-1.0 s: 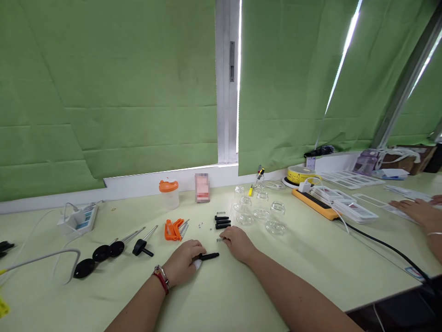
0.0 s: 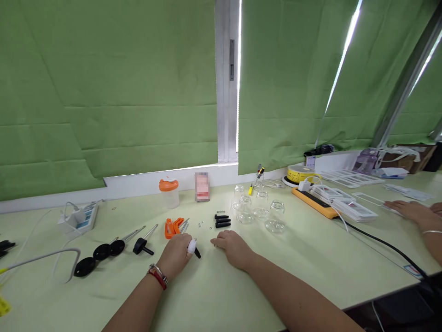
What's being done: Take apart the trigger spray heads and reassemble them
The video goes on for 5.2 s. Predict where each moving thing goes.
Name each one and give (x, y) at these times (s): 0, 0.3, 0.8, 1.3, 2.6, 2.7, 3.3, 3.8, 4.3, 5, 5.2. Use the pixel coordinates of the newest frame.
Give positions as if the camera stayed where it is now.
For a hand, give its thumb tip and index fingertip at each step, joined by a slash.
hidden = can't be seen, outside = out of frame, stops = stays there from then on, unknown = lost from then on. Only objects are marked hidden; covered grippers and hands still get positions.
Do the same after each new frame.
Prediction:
small metal spring: (217, 241) (219, 239) (223, 238) (225, 238) (227, 237) (227, 236) (227, 240) stops
left hand: (195, 240)/(191, 252) (199, 245)/(194, 256) (201, 252)/(196, 256) (203, 253)/(199, 247) (204, 255)/(205, 237) (204, 256)/(206, 240) (207, 254)/(206, 230) (206, 255)/(207, 236) (209, 257)/(208, 251) (209, 257)/(208, 255) (209, 257)/(209, 255)
right hand: (220, 246)/(210, 244) (224, 240)/(214, 239) (224, 241)/(218, 238) (225, 241)/(219, 238) (225, 240)/(219, 236) (226, 238)/(220, 234) (226, 242)/(220, 238) (223, 244)/(221, 246) (224, 244)/(221, 247) (223, 240)/(219, 243) (221, 237)/(217, 240)

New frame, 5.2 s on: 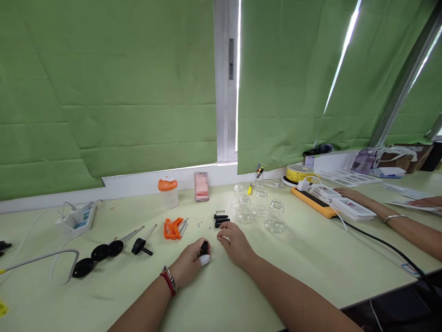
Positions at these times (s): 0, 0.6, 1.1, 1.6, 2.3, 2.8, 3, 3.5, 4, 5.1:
small metal spring: (224, 239) (217, 238) (211, 241) (211, 242) (211, 243) (224, 234) (224, 239) (220, 241) (216, 237) (212, 238)
right hand: (221, 237)/(216, 240) (216, 237)/(211, 239) (214, 240)/(208, 242) (213, 241)/(207, 244) (212, 244)/(206, 246) (223, 234)/(218, 232) (225, 243)/(219, 237) (223, 242)/(215, 240) (220, 237)/(211, 234) (218, 236)/(213, 237)

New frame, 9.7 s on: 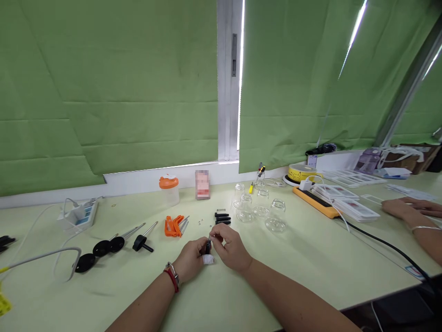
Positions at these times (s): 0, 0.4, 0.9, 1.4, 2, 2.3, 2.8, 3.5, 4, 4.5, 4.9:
black plastic sprayer pump body: (208, 246) (206, 247) (206, 246) (205, 248) (204, 248) (204, 248) (205, 249) (202, 253) (194, 252) hidden hidden
left hand: (214, 258)/(209, 254) (213, 257)/(208, 255) (215, 255)/(214, 251) (215, 255)/(217, 247) (214, 255)/(217, 250) (214, 254)/(216, 249) (210, 249)/(209, 246) (204, 247)/(205, 245) (196, 245)/(199, 242) (184, 242)/(188, 244) (182, 242)/(184, 244)
right hand: (215, 238)/(212, 240) (215, 237)/(211, 237) (214, 240)/(209, 242) (213, 245)/(207, 245) (212, 246)/(205, 246) (212, 247)/(205, 245) (212, 247)/(202, 241) (207, 262)/(200, 247) (207, 264)/(201, 252) (207, 264)/(202, 257) (209, 261)/(205, 255)

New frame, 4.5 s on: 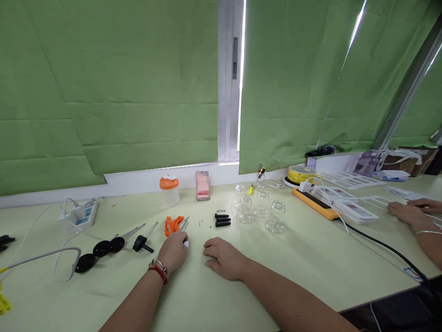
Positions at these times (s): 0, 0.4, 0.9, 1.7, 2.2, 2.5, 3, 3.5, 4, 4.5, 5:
black plastic sprayer pump body: (223, 224) (223, 224) (223, 224) (222, 226) (216, 240) (215, 246) (213, 253) (213, 254) (212, 251) (203, 250) (201, 251)
left hand: (184, 243)/(188, 244) (182, 243)/(184, 244) (181, 244)/(183, 246) (184, 237)/(183, 242) (200, 251)/(209, 243) (202, 255)/(214, 250) (206, 259)/(212, 258) (204, 259)/(211, 257) (201, 252)/(210, 253) (201, 242)/(202, 249) (205, 247)/(205, 249)
right hand: (207, 264)/(202, 258) (209, 261)/(205, 255) (230, 226)/(223, 224) (230, 228)/(226, 228) (224, 240)/(220, 241) (222, 245)/(219, 247) (226, 232)/(222, 231) (229, 228)/(222, 226) (229, 228)/(223, 226) (229, 227)/(224, 229) (229, 232)/(223, 234)

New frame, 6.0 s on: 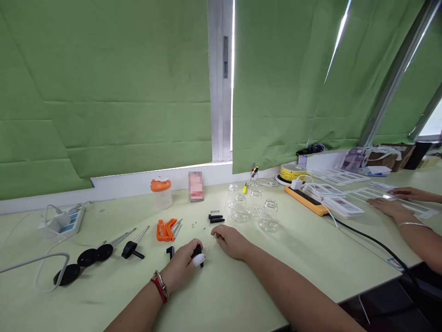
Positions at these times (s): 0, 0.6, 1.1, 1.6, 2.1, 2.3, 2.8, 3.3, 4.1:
small metal spring: (217, 236) (221, 236) (222, 237) (223, 236) (223, 236) (223, 235) (223, 234) (227, 231) (226, 237)
right hand: (222, 239)/(212, 236) (222, 241)/(218, 238) (222, 241)/(218, 239) (222, 241)/(217, 238) (222, 240)/(216, 236) (222, 240)/(216, 235) (221, 239)/(216, 234) (226, 237)/(223, 232) (223, 242)/(220, 243)

